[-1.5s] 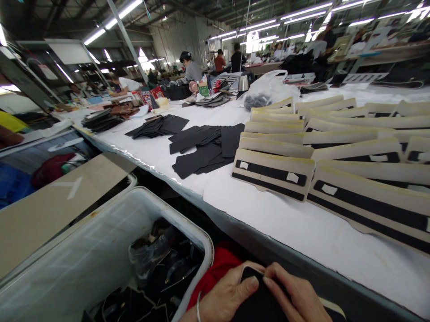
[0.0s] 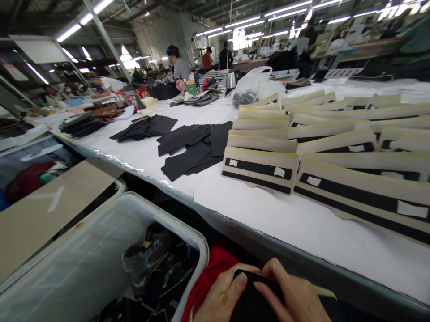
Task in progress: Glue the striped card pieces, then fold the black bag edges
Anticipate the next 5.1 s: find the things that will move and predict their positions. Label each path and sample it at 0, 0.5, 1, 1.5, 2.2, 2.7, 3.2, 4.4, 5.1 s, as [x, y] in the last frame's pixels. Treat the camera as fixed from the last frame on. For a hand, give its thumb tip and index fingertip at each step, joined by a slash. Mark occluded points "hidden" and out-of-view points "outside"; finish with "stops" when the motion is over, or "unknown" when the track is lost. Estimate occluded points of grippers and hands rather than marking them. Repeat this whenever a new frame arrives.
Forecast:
black fabric panel: [259, 302] [265, 307] [266, 308] [261, 309] outside outside outside outside outside
beige card with black stripes: [258, 274] [266, 278] [267, 279] [261, 279] [279, 292] [278, 290] [300, 294] [305, 303] [325, 302]
left hand: [247, 271]/[260, 269] [248, 273]/[259, 279] [244, 271]/[255, 280] [247, 274]/[255, 278] [271, 299]/[284, 306] [266, 295]/[278, 302] [283, 301]/[298, 310] [292, 311]/[310, 318] [309, 312]/[321, 319]
right hand: [261, 279]/[264, 284] [276, 288]/[276, 299] [280, 287]/[273, 279] [276, 285]/[274, 292] [300, 296]/[293, 304] [298, 293]/[298, 310] [322, 306]/[305, 292] [334, 311]/[327, 321] outside

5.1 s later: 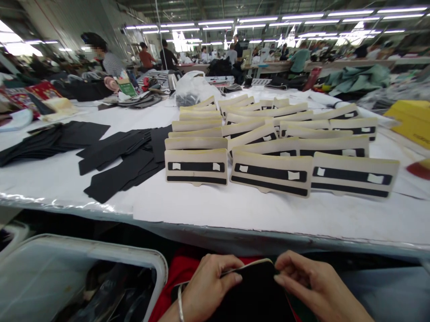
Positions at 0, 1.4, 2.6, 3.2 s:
black fabric panel: [252, 293] [263, 297] [259, 299] [238, 301]
beige card with black stripes: [252, 264] [262, 267] [258, 270] [238, 272]
left hand: [242, 279]/[251, 279] [255, 278]/[262, 279] [258, 277]/[258, 284] [223, 284]/[228, 287]
right hand: [274, 272]/[279, 280] [276, 268]/[269, 274] [262, 266]/[262, 284] [257, 267]/[261, 280]

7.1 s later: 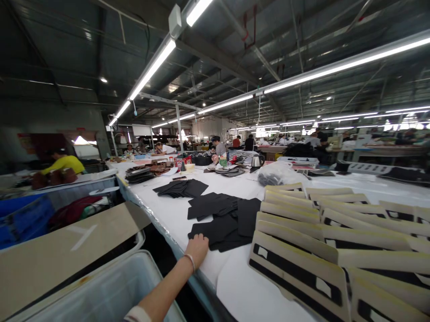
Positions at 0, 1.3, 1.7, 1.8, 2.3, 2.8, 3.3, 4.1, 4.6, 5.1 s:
black fabric panel: [212, 230] hidden hidden hidden hidden outside outside outside outside outside
beige card with black stripes: [296, 273] [299, 278] outside outside outside outside outside outside outside outside
left hand: [209, 245]/[208, 242] [270, 266]/[262, 252] outside/[250, 320] outside outside outside outside outside outside outside

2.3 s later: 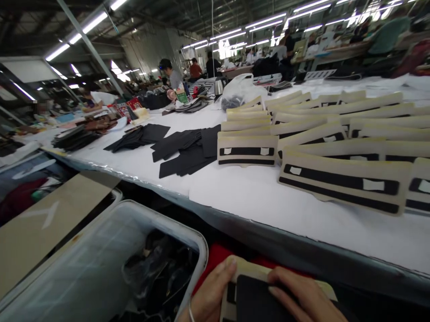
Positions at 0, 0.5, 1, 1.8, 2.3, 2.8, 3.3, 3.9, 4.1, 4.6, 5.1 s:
black fabric panel: [269, 302] [257, 301] [255, 297] [253, 297] [261, 301] [262, 299] [262, 301] [268, 304] [268, 304] [267, 307] [268, 312]
beige card with black stripes: [259, 271] [253, 268] [253, 268] [253, 269] [259, 275] [260, 274] [260, 276] [265, 278] [265, 279] [261, 281] [267, 283]
left hand: [236, 261]/[245, 266] [247, 280]/[252, 265] [246, 276]/[255, 268] [242, 264]/[258, 265] [248, 271]/[260, 270] [249, 270]/[261, 271] [245, 267]/[259, 274] [244, 266]/[257, 278] [244, 268]/[256, 278] [245, 273]/[258, 282] [267, 292]/[268, 302]
right hand: [274, 295]/[269, 288] [260, 276]/[261, 289] [262, 272]/[260, 284] [260, 276]/[261, 289] [268, 286]/[266, 284] [273, 282]/[275, 293] [271, 280]/[272, 290] [279, 282]/[282, 293] [278, 282]/[283, 296] [282, 284]/[284, 292] [283, 289]/[280, 294]

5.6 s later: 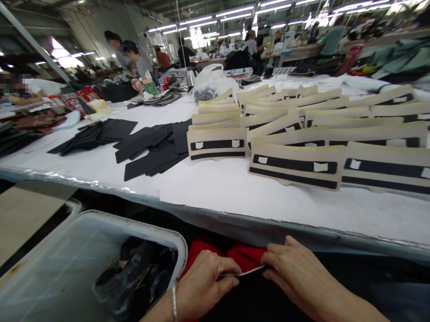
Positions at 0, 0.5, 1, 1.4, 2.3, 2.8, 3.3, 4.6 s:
black fabric panel: [250, 299] [251, 299] [254, 298] [263, 289] [273, 293] [276, 297] [281, 295] [283, 300]
beige card with black stripes: [249, 272] [250, 271] [255, 268] [270, 260] [272, 266] [277, 272] [275, 269] [276, 267]
left hand: [236, 280]/[245, 285] [235, 280]/[245, 284] [254, 274]/[261, 280] [243, 265]/[253, 274] [257, 276]/[264, 274] [261, 287]/[270, 288] [274, 285]/[275, 287] [279, 280]/[281, 285]
right hand: [266, 266]/[267, 277] [269, 270]/[271, 279] [264, 268]/[264, 279] [293, 275]/[294, 280] [289, 269]/[307, 282] [293, 276]/[313, 282] [289, 277]/[293, 262] [281, 269]/[293, 280]

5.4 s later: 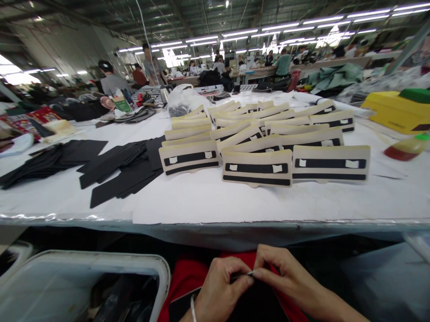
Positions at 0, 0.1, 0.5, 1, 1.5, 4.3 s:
black fabric panel: [257, 301] [257, 303] [259, 305] [251, 304] [230, 303] hidden
beige card with black stripes: [249, 274] [250, 274] [252, 275] [252, 271] [224, 277] hidden
left hand: [253, 280]/[257, 286] [253, 280]/[257, 287] [255, 281]/[258, 285] [249, 278]/[252, 288] [194, 294]/[194, 306] unknown
right hand: [252, 269]/[264, 283] [253, 272]/[262, 283] [255, 273]/[266, 283] [244, 274]/[256, 280] [249, 261]/[266, 273] unknown

